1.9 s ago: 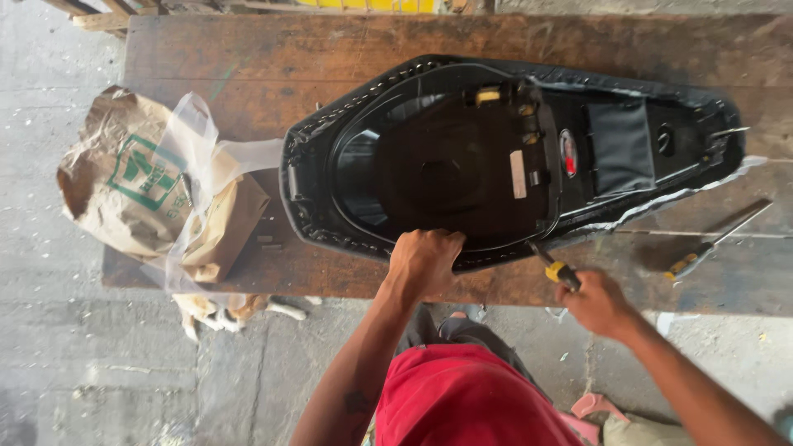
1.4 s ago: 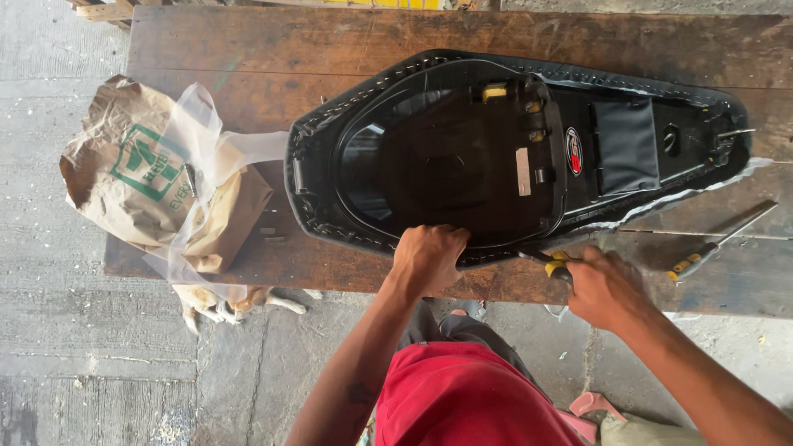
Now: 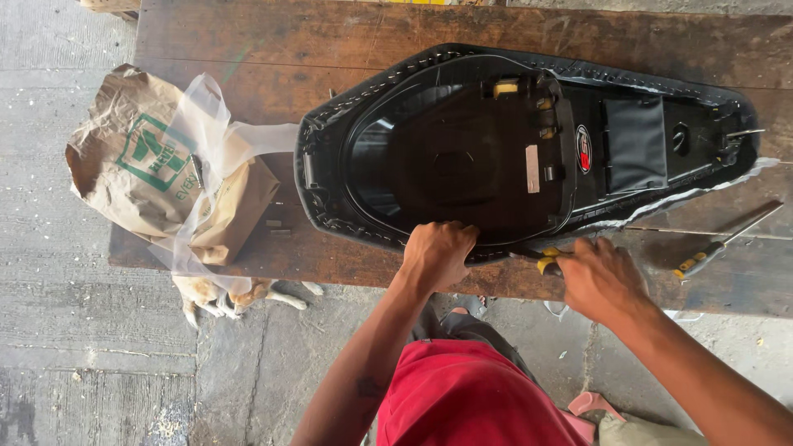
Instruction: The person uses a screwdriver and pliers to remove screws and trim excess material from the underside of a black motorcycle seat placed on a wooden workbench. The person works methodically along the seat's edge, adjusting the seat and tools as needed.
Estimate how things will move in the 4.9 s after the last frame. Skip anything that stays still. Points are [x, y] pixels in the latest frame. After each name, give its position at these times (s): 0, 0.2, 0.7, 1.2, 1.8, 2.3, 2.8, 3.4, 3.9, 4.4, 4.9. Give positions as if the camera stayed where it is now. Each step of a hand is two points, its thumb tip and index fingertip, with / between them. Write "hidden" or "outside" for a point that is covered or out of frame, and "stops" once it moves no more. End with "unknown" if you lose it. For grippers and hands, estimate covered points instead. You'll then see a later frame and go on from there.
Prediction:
pliers with yellow and black handles: [548, 259] [549, 257] [543, 270] [542, 258] [538, 260] [538, 261] [532, 259] [528, 263] [530, 267] [529, 271] [518, 281]
left hand: [461, 264]/[465, 243] [457, 262]/[464, 244] [455, 263]/[463, 249] [456, 259]/[464, 240] [457, 258]/[466, 240] [456, 261]/[462, 244] [454, 261]/[463, 241] [459, 263]/[465, 246] [458, 257]/[468, 240] [460, 260]/[468, 243] [433, 258]/[453, 231]
right hand: [577, 287]/[567, 273] [583, 281]/[566, 266] [555, 288]/[557, 284] [575, 294]/[561, 272] [570, 297]/[556, 276] [565, 284]/[552, 267] [562, 294]/[547, 270] [554, 281]/[548, 271] [555, 301]/[544, 274] [558, 302]/[545, 282] [542, 311]/[536, 291]

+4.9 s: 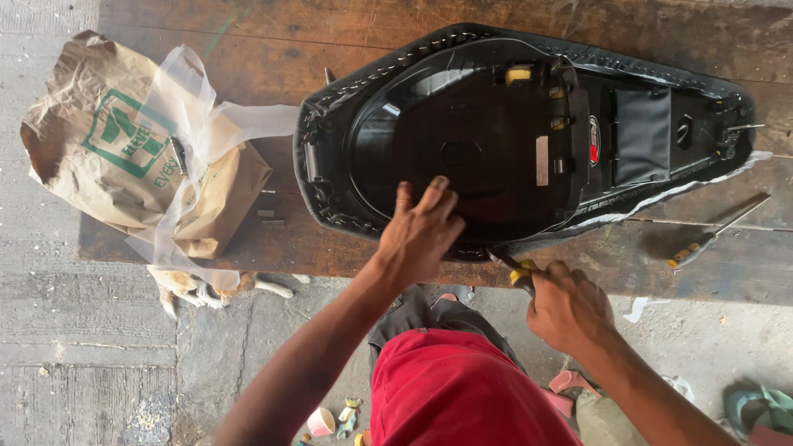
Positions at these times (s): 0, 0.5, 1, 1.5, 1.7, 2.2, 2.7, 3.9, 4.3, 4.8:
pliers with yellow and black handles: [518, 271] [538, 269] [530, 288] [533, 259] [529, 259] [529, 282] [522, 270] [540, 274] [581, 349] [579, 342]
left hand: [434, 248]/[455, 221] [412, 244]/[423, 227] [415, 250]/[425, 231] [417, 248]/[428, 230] [418, 251]/[430, 233] [422, 247]/[429, 233] [421, 250]/[431, 231] [430, 257]/[447, 220] [518, 284]/[513, 233] [512, 295]/[499, 258]
right hand: [541, 301]/[535, 281] [563, 300]/[551, 273] [532, 314]/[528, 319] [560, 276]/[550, 263] [551, 275]/[549, 263] [542, 312]/[537, 301] [544, 302]/[535, 274] [557, 313]/[553, 279] [569, 374]/[569, 359] [576, 369]/[572, 358]

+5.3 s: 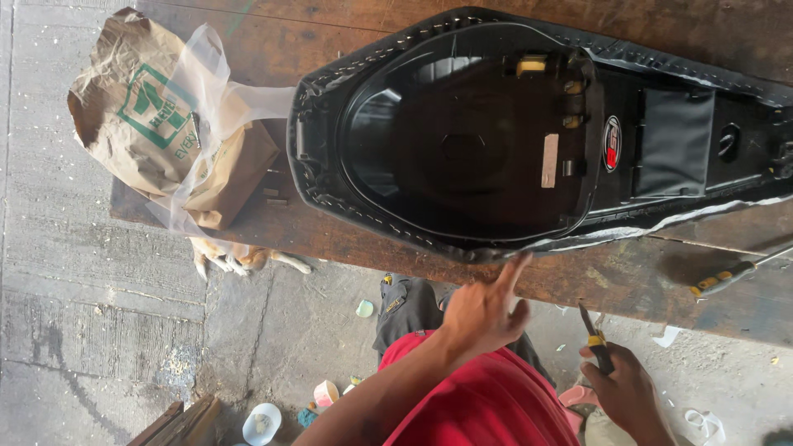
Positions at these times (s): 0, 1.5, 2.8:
black motorcycle seat: [543, 140] [543, 140] [596, 181]
pliers with yellow and black handles: [596, 339] [604, 395] [610, 375]
left hand: [519, 300]/[516, 245] [511, 338]/[513, 329] [443, 267]/[470, 252]
right hand: [587, 366]/[589, 351] [576, 400]/[577, 386] [596, 394]/[601, 370]

